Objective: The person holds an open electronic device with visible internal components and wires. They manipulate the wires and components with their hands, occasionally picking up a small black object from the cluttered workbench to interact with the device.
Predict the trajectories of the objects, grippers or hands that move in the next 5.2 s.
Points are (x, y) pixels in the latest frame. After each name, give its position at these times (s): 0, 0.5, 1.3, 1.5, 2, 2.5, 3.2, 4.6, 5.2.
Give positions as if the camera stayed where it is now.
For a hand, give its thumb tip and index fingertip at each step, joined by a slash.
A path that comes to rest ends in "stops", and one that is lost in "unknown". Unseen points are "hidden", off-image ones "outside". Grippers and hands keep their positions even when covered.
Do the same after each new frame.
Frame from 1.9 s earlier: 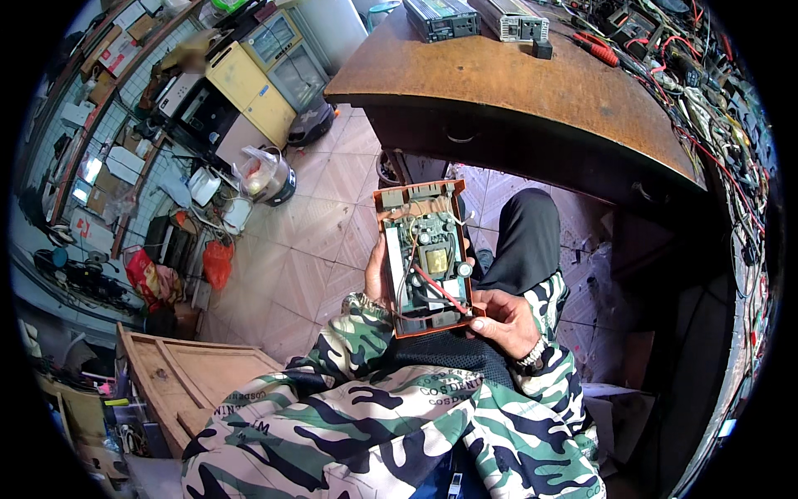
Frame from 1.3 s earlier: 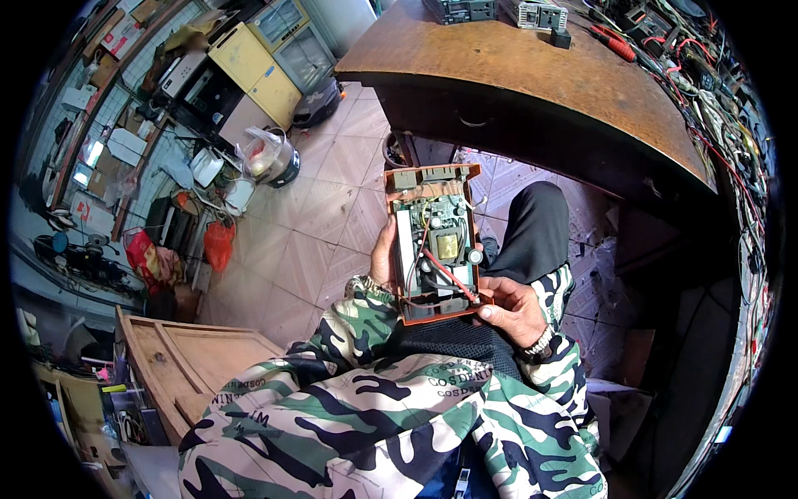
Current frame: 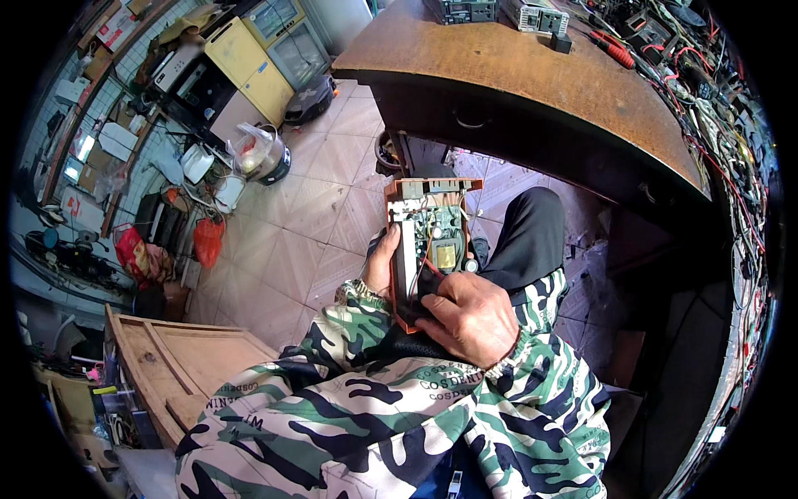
left hand: (395, 221)/(449, 214) (391, 222)/(450, 214) (397, 225)/(447, 218) (402, 229)/(450, 222) (392, 232)/(414, 230) (392, 236)/(418, 229) (391, 239)/(425, 228) stops
right hand: (431, 322)/(435, 305) (430, 322)/(427, 309) (421, 321)/(414, 307) (408, 320)/(401, 306) (490, 269)/(495, 255) (491, 269)/(488, 255) (446, 264)/(456, 258) (438, 257)/(438, 246) (466, 237)/(461, 236)

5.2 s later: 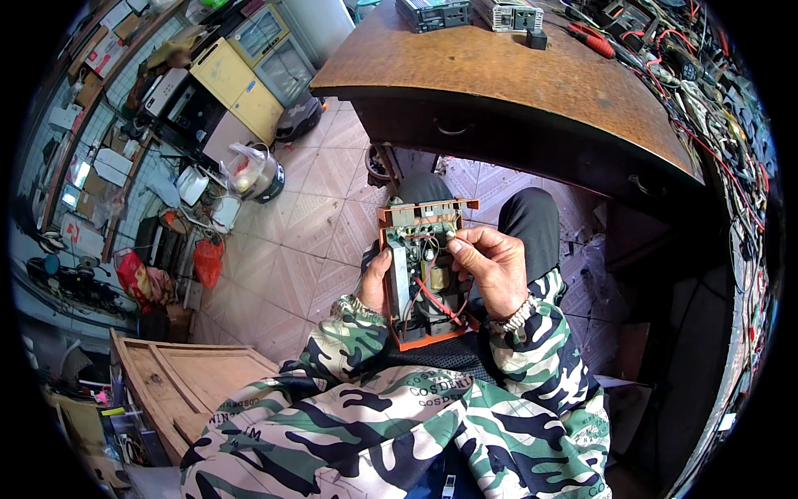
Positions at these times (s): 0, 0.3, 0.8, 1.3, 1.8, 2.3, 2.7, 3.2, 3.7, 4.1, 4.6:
right hand: (453, 244)/(450, 242) (453, 244)/(449, 244) (462, 242)/(458, 248) (461, 247)/(456, 248) (451, 259)/(450, 251) (456, 259)/(452, 252) (462, 263)/(460, 254) (476, 256)/(473, 250) (482, 255)/(476, 254) (480, 259)/(474, 258) (476, 266)/(470, 265)

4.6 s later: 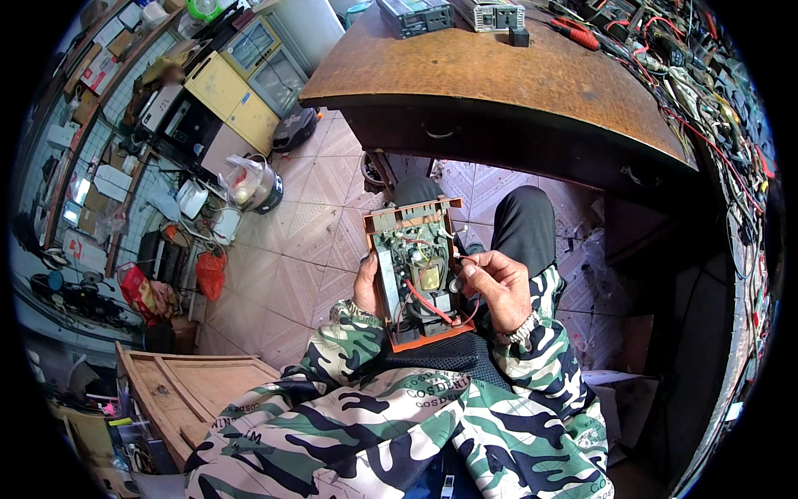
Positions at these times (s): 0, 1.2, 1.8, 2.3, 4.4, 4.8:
open orange electronic device: (415, 273) (434, 267) (480, 206) (722, 113) hidden hidden
left hand: (368, 255)/(396, 240) (385, 231)/(419, 227) (480, 120)/(522, 155) (656, 21)/(696, 79) unknown
right hand: (469, 267)/(463, 267) (477, 262)/(472, 257) (570, 178)/(572, 179) unknown

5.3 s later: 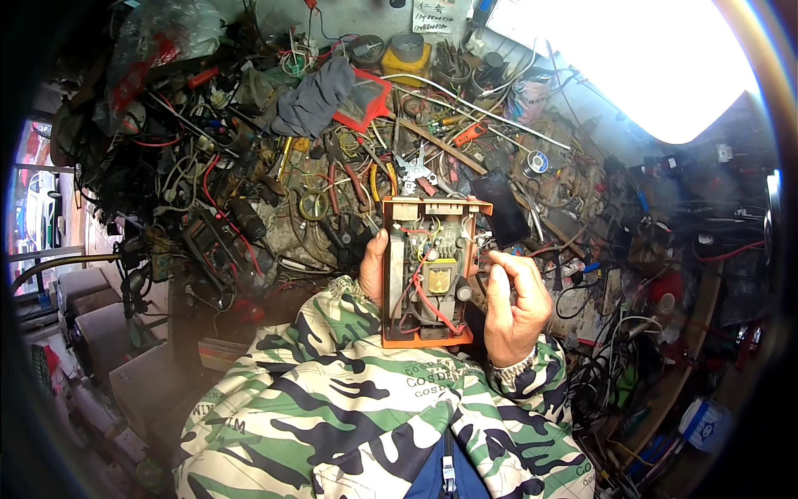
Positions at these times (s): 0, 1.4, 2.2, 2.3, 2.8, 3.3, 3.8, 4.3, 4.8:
open orange electronic device: (429, 272) (421, 281) (416, 284) (416, 284) (417, 281) (419, 279) stops
left hand: (379, 223)/(452, 228) (372, 240)/(422, 242) (369, 243)/(441, 240) (369, 244)/(442, 240) (367, 241)/(416, 242) (370, 243)/(408, 250) (371, 236)/(414, 231) (373, 235)/(416, 228) (375, 240)/(422, 237)
right hand: (496, 270)/(496, 256) (429, 296)/(439, 292) (427, 315)/(443, 312) (432, 317)/(444, 315) (421, 299)/(425, 293) (410, 292)/(414, 287) (454, 268)/(457, 263) (431, 291)/(434, 281) (432, 281)/(434, 264)

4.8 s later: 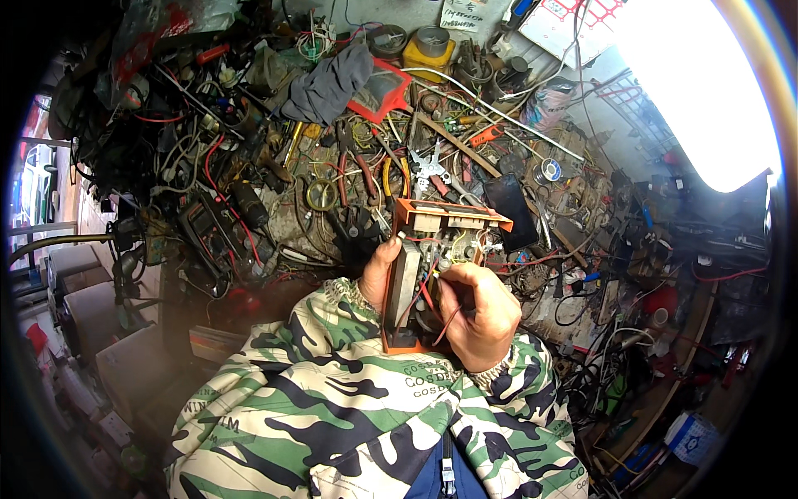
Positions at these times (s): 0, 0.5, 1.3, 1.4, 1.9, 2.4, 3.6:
open orange electronic device: (435, 276) (439, 279) (440, 283) (440, 283) (446, 291) (447, 295) (454, 295)
left hand: (391, 237)/(437, 236) (399, 235)/(448, 230) (396, 249)/(433, 234) (401, 249)/(435, 233) (403, 250)/(445, 252) (408, 250)/(442, 246) (422, 250)/(457, 249)
right hand: (449, 283)/(455, 267) (459, 283)/(462, 231) (451, 284)/(463, 281) (452, 284)/(460, 274) (459, 291)/(461, 282) (466, 297)/(468, 286) (477, 295)/(476, 283)

